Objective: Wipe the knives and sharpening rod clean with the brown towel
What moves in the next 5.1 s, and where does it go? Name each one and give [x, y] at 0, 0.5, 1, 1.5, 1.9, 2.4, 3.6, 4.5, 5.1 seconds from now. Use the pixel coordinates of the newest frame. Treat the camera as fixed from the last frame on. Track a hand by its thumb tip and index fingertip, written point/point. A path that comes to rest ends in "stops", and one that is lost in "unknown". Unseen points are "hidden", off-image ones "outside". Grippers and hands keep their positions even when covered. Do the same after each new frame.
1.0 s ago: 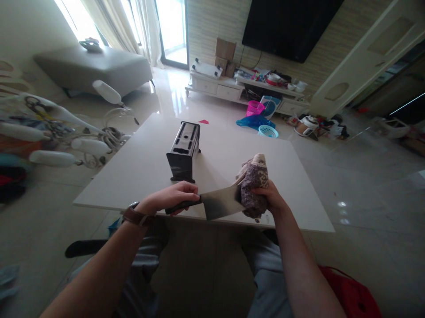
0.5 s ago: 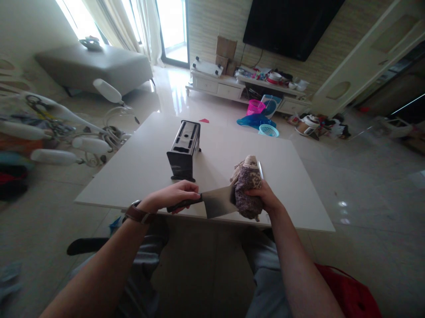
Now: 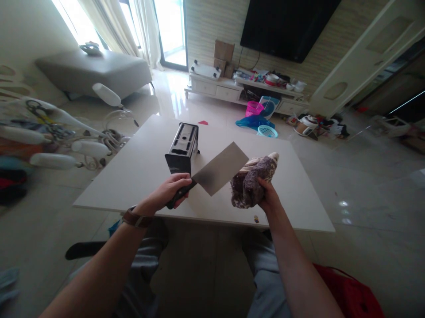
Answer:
steel cleaver with black handle: [211, 176] [223, 173] [228, 186] [228, 174] [225, 170] [228, 187] [226, 172] [228, 194] [223, 171]
brown patterned towel: [252, 181] [231, 188] [259, 179] [236, 187] [228, 192] [261, 179] [226, 194] [261, 180] [245, 184]
left hand: [193, 181]/[187, 185] [214, 187]/[205, 192] [217, 192]/[208, 198] [217, 188]/[208, 194] [217, 186]/[208, 192] [216, 192]/[208, 198] [215, 188]/[208, 194] [217, 196]/[209, 201] [209, 182]/[203, 189]
right hand: [255, 178]/[255, 171] [232, 184]/[234, 178] [258, 176]/[258, 172] [239, 181]/[239, 177] [228, 186]/[231, 182] [259, 175]/[259, 172] [227, 188]/[227, 183] [262, 175]/[261, 172] [249, 178]/[248, 174]

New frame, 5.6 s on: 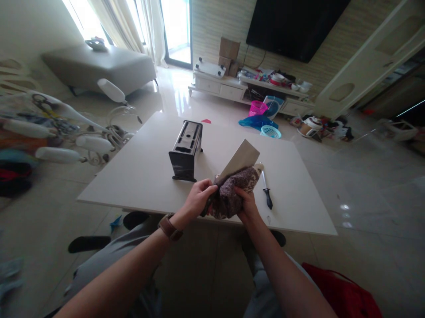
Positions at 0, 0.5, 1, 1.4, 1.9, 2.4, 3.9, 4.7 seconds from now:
steel cleaver with black handle: [230, 169] [233, 167] [232, 167] [224, 168] [223, 166] [232, 169] [232, 188] [234, 191]
brown patterned towel: [234, 192] [233, 190] [238, 188] [244, 185] [242, 186] hidden hidden [275, 180]
left hand: [220, 186]/[212, 192] [222, 189]/[214, 197] [219, 183]/[212, 191] [211, 182]/[205, 188] [212, 181]/[206, 188] [219, 185]/[211, 192] [222, 192]/[214, 198] [220, 193]/[211, 198]
right hand: [232, 187]/[235, 181] [232, 187]/[232, 182] [234, 188]/[237, 179] [248, 182]/[248, 175] [244, 182]/[245, 174] unknown

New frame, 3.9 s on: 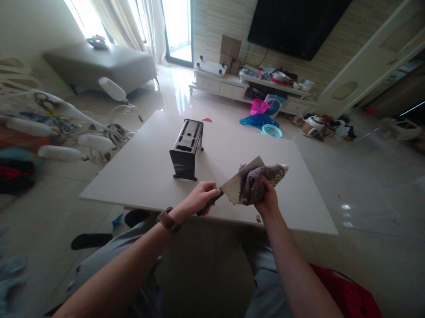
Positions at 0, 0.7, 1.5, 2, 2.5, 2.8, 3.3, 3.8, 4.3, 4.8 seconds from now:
steel cleaver with black handle: [232, 186] [235, 189] [228, 175] [233, 184] [233, 186] [225, 178] [228, 171] [231, 176] [235, 180] [227, 181]
brown patterned towel: hidden [276, 179] [243, 186] [262, 181] [268, 180] [267, 178] [250, 182] [246, 187] [260, 183] [269, 180]
left hand: [223, 190]/[215, 196] [221, 191]/[212, 196] [217, 186]/[209, 191] [221, 189]/[213, 194] [219, 186]/[217, 204] [213, 181]/[209, 196] [222, 191]/[215, 193] [226, 201]/[223, 199] [227, 202]/[222, 204] [217, 200]/[212, 202]

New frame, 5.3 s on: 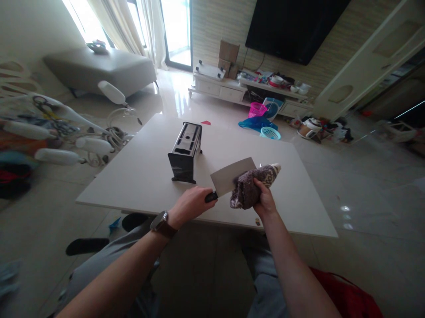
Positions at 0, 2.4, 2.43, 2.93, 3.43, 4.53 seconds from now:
steel cleaver with black handle: [224, 179] [202, 167] [201, 167] [192, 162] [199, 165] [230, 169]
brown patterned towel: [251, 186] [230, 196] [230, 196] [226, 193] [227, 196] hidden
left hand: [215, 201]/[210, 202] [218, 191]/[216, 187] [218, 191]/[216, 187] [209, 182]/[206, 178] [214, 194]/[216, 185] [224, 198]/[227, 198]
right hand: [254, 179]/[254, 176] [237, 175]/[235, 170] [237, 175]/[235, 170] [247, 185]/[243, 182] [246, 188]/[246, 181] [221, 192]/[224, 199]

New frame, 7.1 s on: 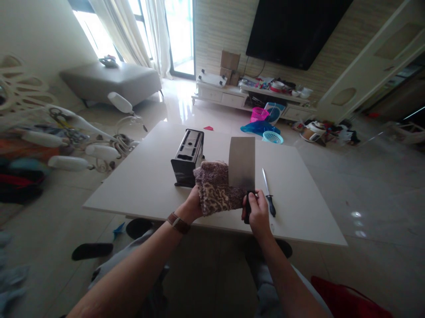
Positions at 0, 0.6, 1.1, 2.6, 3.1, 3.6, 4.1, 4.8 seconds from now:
steel cleaver with black handle: [243, 171] [242, 172] [253, 170] [253, 178] [262, 179] [247, 175] [238, 176] [229, 178]
brown patterned towel: [217, 188] [218, 187] [224, 193] [232, 199] [236, 197] [227, 201] [215, 182] [214, 189]
left hand: [212, 173]/[223, 176] [214, 177]/[225, 180] [223, 187]/[226, 186] [236, 198]/[236, 193] [233, 196]/[238, 195] [235, 201]/[228, 188] [206, 174]/[214, 173] [210, 172]/[227, 174]
right hand: [250, 191]/[250, 198] [250, 192]/[249, 199] [247, 192]/[253, 195] [239, 192]/[250, 195] [245, 191]/[256, 195] [246, 191]/[248, 195] [247, 192]/[247, 199] [235, 196]/[237, 202]

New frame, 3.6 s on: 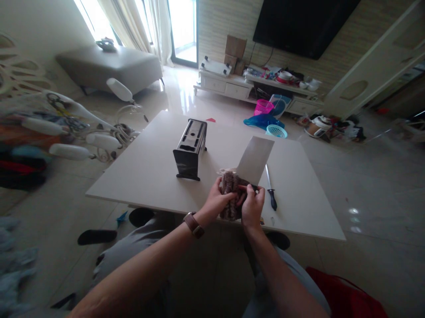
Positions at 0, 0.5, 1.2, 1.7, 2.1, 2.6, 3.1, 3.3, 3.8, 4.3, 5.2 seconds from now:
steel cleaver with black handle: [252, 168] [242, 168] [233, 170] [232, 170] [229, 168] [232, 167] [227, 170] [232, 167] stops
brown patterned towel: [230, 193] [219, 174] [218, 181] [209, 171] [202, 163] [218, 180] [203, 166] [214, 177] [218, 181] stops
left hand: [239, 193]/[231, 180] [209, 165]/[217, 165] [214, 163]/[231, 166] unknown
right hand: [250, 183]/[251, 187] [252, 184]/[251, 191] [239, 188]/[240, 194] [237, 190]/[238, 198] [240, 189]/[238, 196] [237, 188]/[238, 197] [240, 189]/[239, 197] [240, 188]/[239, 196] [236, 189]/[237, 199] stops

